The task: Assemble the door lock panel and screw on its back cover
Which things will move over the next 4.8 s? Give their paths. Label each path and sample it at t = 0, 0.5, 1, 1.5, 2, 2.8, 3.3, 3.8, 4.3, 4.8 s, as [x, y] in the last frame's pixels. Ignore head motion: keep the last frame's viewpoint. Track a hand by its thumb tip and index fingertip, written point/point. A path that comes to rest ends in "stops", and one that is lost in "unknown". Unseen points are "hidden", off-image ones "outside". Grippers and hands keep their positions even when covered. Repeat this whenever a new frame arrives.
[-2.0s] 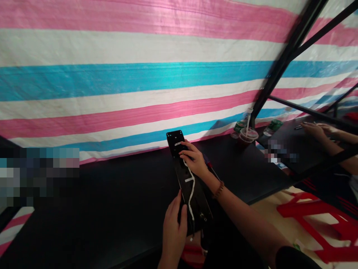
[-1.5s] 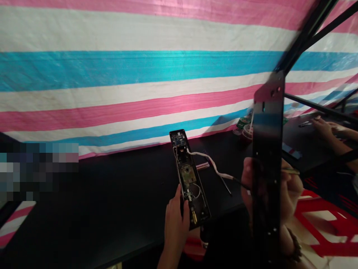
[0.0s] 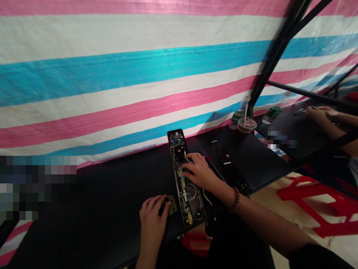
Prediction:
thick white connector cable: [204, 191] [204, 191] [204, 191] [204, 191] [204, 191] [204, 191] [204, 191] [204, 191] [204, 191] [191, 168]
small dark metal ring: [183, 170] [205, 176] hidden hidden hidden hidden hidden [207, 176] stops
left hand: [169, 200]/[167, 196] [168, 201]/[169, 193] [189, 206]/[189, 192] [188, 206]/[189, 193] [188, 205]/[186, 190] [189, 203]/[181, 187] [189, 203]/[183, 186] [190, 203]/[183, 186] [190, 204]/[187, 192] [189, 203]/[184, 185]
right hand: [184, 173]/[181, 168] [207, 176]/[205, 174] [173, 146]/[172, 146] [165, 150]/[159, 149] [176, 160]/[177, 160] [178, 163]/[174, 162] [167, 159]/[161, 159] [173, 170]/[169, 165] [168, 176]/[163, 172] [187, 168]/[185, 163]

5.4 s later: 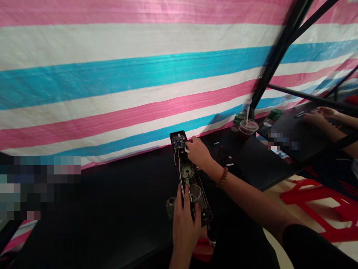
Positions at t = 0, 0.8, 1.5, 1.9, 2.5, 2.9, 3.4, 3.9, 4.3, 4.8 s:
thick white connector cable: [189, 151] [214, 148] [220, 159] stops
left hand: [193, 204]/[187, 185] [194, 203]/[185, 185] [194, 203]/[186, 186] [194, 203]/[186, 186] [193, 204]/[182, 187] [184, 201]/[180, 190] [185, 201]/[180, 191] [186, 201]/[181, 190] [186, 198]/[182, 189] [186, 195]/[183, 187]
right hand: [190, 149]/[186, 148] [204, 130]/[202, 128] [181, 162]/[181, 162] [171, 167]/[171, 169] [199, 172]/[196, 165] [196, 179]/[195, 168] [194, 182]/[195, 168] [191, 192]/[195, 164] stops

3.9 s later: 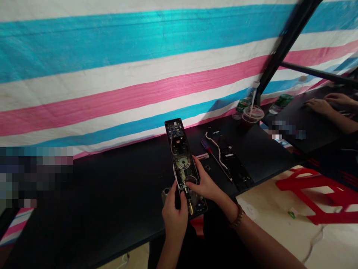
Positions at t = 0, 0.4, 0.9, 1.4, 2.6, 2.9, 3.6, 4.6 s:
small metal plate with hole: [165, 195] [165, 195] [165, 195] [165, 195] [171, 196] [172, 195] [154, 195] [163, 185]
left hand: [181, 193]/[176, 181] [181, 190]/[177, 180] [181, 187]/[178, 179] [182, 188]/[179, 180] [169, 193]/[169, 189] [170, 193]/[172, 190] [155, 192]/[156, 187] [159, 182]/[160, 176]
right hand: [186, 184]/[192, 155] [187, 185]/[192, 155] [187, 185]/[192, 155] [189, 177]/[191, 156] [190, 174]/[191, 157] stops

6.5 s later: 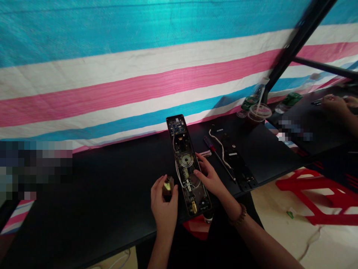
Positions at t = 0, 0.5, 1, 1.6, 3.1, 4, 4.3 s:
small metal plate with hole: [168, 188] [174, 193] [170, 192] stops
left hand: [174, 186]/[168, 176] [177, 186]/[176, 178] [175, 184]/[173, 177] [183, 189]/[179, 177] [49, 164]/[30, 160] [183, 181]/[178, 168] [181, 183]/[178, 169]

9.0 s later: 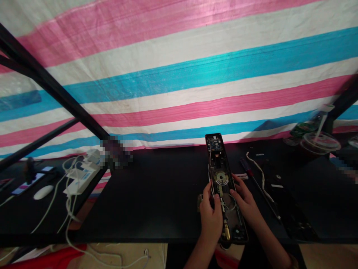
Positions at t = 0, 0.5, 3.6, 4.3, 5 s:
right hand: [231, 188]/[230, 175] [230, 188]/[230, 175] [231, 191]/[229, 175] [217, 169]/[213, 167] [214, 168]/[211, 168]

